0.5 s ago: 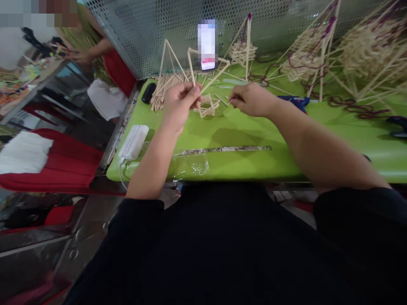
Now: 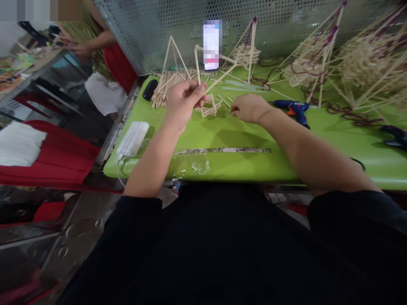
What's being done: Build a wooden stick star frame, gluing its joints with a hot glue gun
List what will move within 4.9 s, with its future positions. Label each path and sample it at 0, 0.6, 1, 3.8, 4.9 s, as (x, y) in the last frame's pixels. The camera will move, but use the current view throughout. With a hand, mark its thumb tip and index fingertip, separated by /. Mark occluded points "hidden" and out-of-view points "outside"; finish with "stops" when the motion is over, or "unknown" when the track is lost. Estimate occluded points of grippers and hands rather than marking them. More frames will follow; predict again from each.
large wooden stick triangle: (211, 67) (212, 67) (210, 66) (174, 74) (174, 74)
small wooden stick star frame: (209, 106) (209, 106) (209, 106) (210, 106) (222, 124)
left hand: (207, 83)/(205, 90) (209, 80)/(205, 92) (208, 81)/(204, 89) (207, 105)/(197, 94) (217, 136)/(225, 108)
right hand: (228, 114)/(233, 114) (221, 112)/(221, 115) (224, 106)/(228, 111) unknown

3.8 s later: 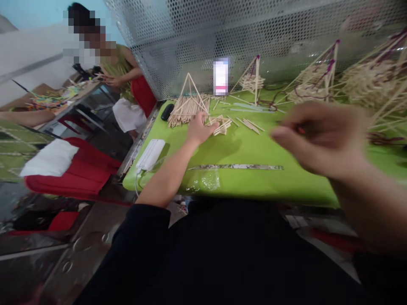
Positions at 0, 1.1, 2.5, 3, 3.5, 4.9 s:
small wooden stick star frame: (221, 125) (233, 142) stops
left hand: (218, 124)/(209, 116) (228, 152)/(235, 128) (223, 146)/(223, 148) (226, 143)/(226, 144) (226, 144)/(224, 144) (227, 153)/(230, 131)

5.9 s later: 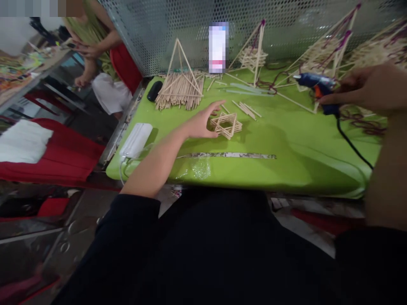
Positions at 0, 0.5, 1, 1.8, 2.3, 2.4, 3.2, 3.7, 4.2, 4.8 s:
blue hot glue gun with orange trigger: (291, 105) (280, 98) (314, 85) (280, 105) (273, 112) (273, 112) (267, 116) stops
left hand: (215, 135)/(226, 99) (214, 134)/(220, 107) (218, 136)/(219, 117) (235, 132)/(233, 111) (237, 132)/(234, 113) (238, 132)/(235, 113) (231, 126)/(231, 103) (219, 136)/(223, 107) (218, 135)/(218, 116) (219, 133)/(220, 117)

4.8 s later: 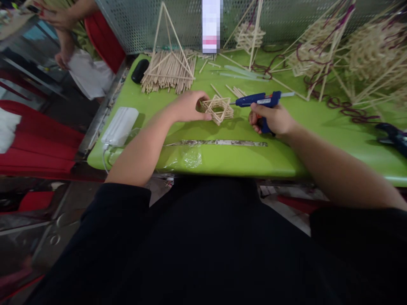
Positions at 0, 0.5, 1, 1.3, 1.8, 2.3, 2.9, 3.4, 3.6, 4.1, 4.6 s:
left hand: (212, 120)/(213, 104) (219, 121)/(220, 95) (219, 122)/(221, 99) (218, 122)/(221, 101) (217, 123)/(221, 97) (211, 124)/(216, 97) (211, 124)/(215, 102) stops

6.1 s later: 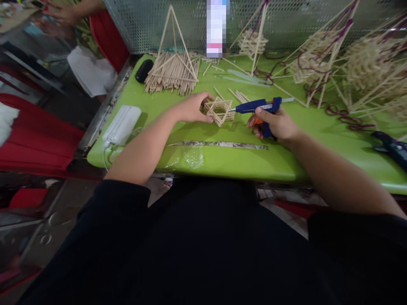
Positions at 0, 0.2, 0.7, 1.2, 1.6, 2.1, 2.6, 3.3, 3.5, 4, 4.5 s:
right hand: (254, 109)/(254, 123) (252, 108)/(255, 124) (251, 110)/(258, 125) (250, 110)/(260, 125) (250, 111)/(261, 126) (250, 110)/(262, 127) (249, 109)/(255, 124) (250, 109)/(252, 120) stops

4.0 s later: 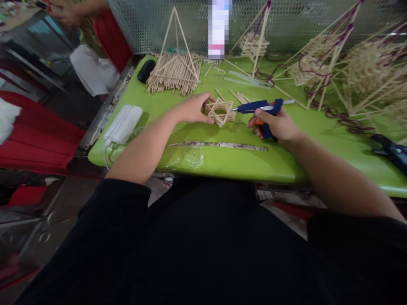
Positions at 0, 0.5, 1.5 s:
blue hot glue gun with orange trigger: (263, 108) (263, 110) (281, 97)
left hand: (214, 125)/(219, 103) (214, 125)/(219, 101) (215, 123)/(215, 93)
right hand: (253, 109)/(255, 121) (252, 112)/(254, 121) (276, 93)/(264, 115)

